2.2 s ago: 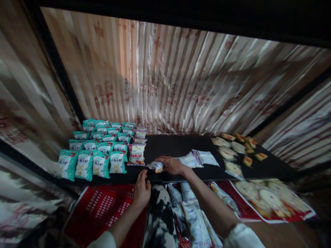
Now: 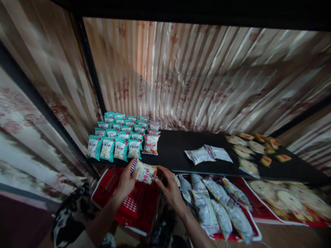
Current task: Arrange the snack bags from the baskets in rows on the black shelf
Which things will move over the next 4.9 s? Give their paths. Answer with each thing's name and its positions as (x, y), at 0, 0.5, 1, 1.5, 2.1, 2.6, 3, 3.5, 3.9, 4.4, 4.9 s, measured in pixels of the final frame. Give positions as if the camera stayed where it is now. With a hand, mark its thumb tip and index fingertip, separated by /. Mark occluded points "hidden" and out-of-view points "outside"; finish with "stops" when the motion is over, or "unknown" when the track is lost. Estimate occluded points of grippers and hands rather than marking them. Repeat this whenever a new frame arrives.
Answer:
white snack bag with striped edge: (151, 144) (151, 144) (151, 144) (151, 144) (151, 144) (151, 144) (151, 144) (151, 144) (151, 144) (153, 137) (153, 137)
white snack bag with striped edge: (144, 172) (154, 175) (157, 150) (152, 149) stops
left hand: (137, 170)/(136, 160) (149, 169)/(153, 159) (147, 170)/(150, 164) (144, 169)/(147, 161) (146, 167)/(148, 156) (146, 168)/(148, 157) (148, 168)/(149, 156) stops
right hand: (157, 178)/(158, 168) (157, 179)/(156, 168) (159, 155)/(162, 150) (154, 153)/(157, 148) (154, 153)/(156, 148) (153, 153)/(157, 148) (155, 154)/(160, 147) (157, 149)/(157, 144) unknown

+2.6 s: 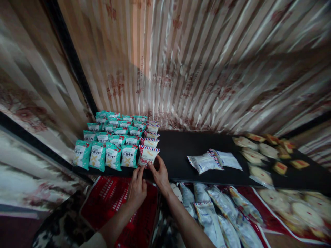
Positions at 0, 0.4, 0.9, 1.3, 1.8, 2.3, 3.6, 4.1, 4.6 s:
left hand: (142, 180)/(144, 166) (143, 180)/(145, 166) (144, 179)/(145, 165) (144, 178)/(145, 164) (144, 178)/(145, 164) (144, 178)/(147, 165) (144, 178)/(146, 165) (145, 179)/(147, 169) (159, 186)/(162, 175)
right hand: (150, 163)/(155, 154) (153, 163)/(158, 153) (155, 157)/(155, 150) unknown

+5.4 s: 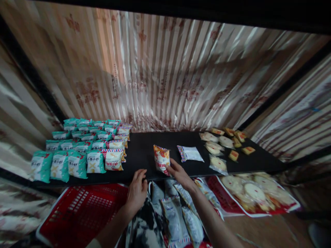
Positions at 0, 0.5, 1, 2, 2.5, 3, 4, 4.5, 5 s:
white snack bag with striped edge: (162, 160) (155, 166) (141, 171) (147, 147) (140, 128) (136, 128) stops
white snack bag with striped edge: (191, 154) (191, 154) (191, 154) (191, 154) (191, 154) (191, 154) (191, 154) (183, 156) (161, 168)
left hand: (144, 181)/(147, 171) (147, 174)/(146, 173) (138, 173)/(136, 170) (144, 146)/(141, 136) (142, 139)/(141, 135) (139, 138)/(138, 135) (144, 144)/(143, 141) (151, 158)/(152, 155) (154, 174)/(154, 157)
right hand: (165, 165)/(163, 159) (158, 169)/(155, 169) (158, 176)/(163, 169) (151, 151)/(151, 149) (143, 133)/(144, 134) (139, 130)/(143, 129) (160, 139)/(161, 134) (177, 161)/(177, 153) (160, 171)/(160, 163)

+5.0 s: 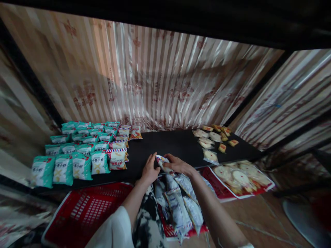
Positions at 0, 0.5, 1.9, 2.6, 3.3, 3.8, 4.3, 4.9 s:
white snack bag with striped edge: (163, 163) (155, 167) (140, 140) (136, 135) (136, 135) (136, 135) (135, 137) (135, 137)
left hand: (158, 168)/(156, 154) (152, 165)/(150, 161) (141, 150)/(140, 146) (138, 146)/(138, 142) (138, 148)/(137, 143) (138, 149)/(136, 144) (147, 158)/(149, 154) (161, 188)/(164, 185)
right hand: (164, 165)/(162, 159) (162, 156)/(157, 155) unknown

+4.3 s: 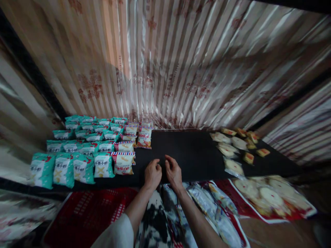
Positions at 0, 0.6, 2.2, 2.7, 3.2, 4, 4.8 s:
white snack bag with striped edge: hidden hidden (191, 210) (175, 202) (165, 193) (156, 150) (145, 141)
left hand: (157, 166)/(159, 160) (174, 206)/(177, 202) (179, 204)/(172, 193) (166, 194)/(167, 175) (164, 191)/(171, 172) (152, 174)/(155, 162) (145, 162)/(146, 152)
right hand: (167, 161)/(165, 157) (181, 223)/(184, 209) (206, 223)/(204, 213) (211, 207)/(205, 196) (172, 203)/(170, 184) (157, 154)/(160, 150) (146, 145)/(148, 142)

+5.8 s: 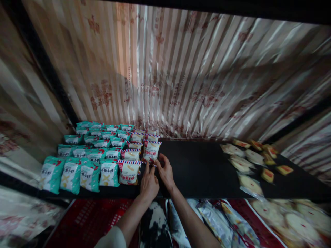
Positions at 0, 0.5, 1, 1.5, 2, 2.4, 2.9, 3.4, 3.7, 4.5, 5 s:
white snack bag with striped edge: (239, 223) (239, 223) (239, 223) (245, 227) (238, 247) (211, 225) (182, 200) (166, 179) (158, 167) (150, 161) (151, 161)
left hand: (153, 178)/(155, 167) (180, 220)/(183, 208) outside/(195, 243) outside outside/(214, 219) (194, 232)/(193, 216) (174, 209)/(170, 203) (158, 192)/(151, 183) (154, 194)/(151, 180) (152, 187)/(149, 172) (152, 186)/(147, 171)
right hand: (157, 161)/(159, 155) (188, 212)/(186, 202) (244, 234)/(247, 224) (254, 243)/(256, 230) outside/(242, 238) (238, 241)/(238, 204) (190, 221)/(183, 201) (171, 189)/(169, 181) (162, 174)/(162, 167) (153, 169)/(154, 162) (153, 171)/(155, 162)

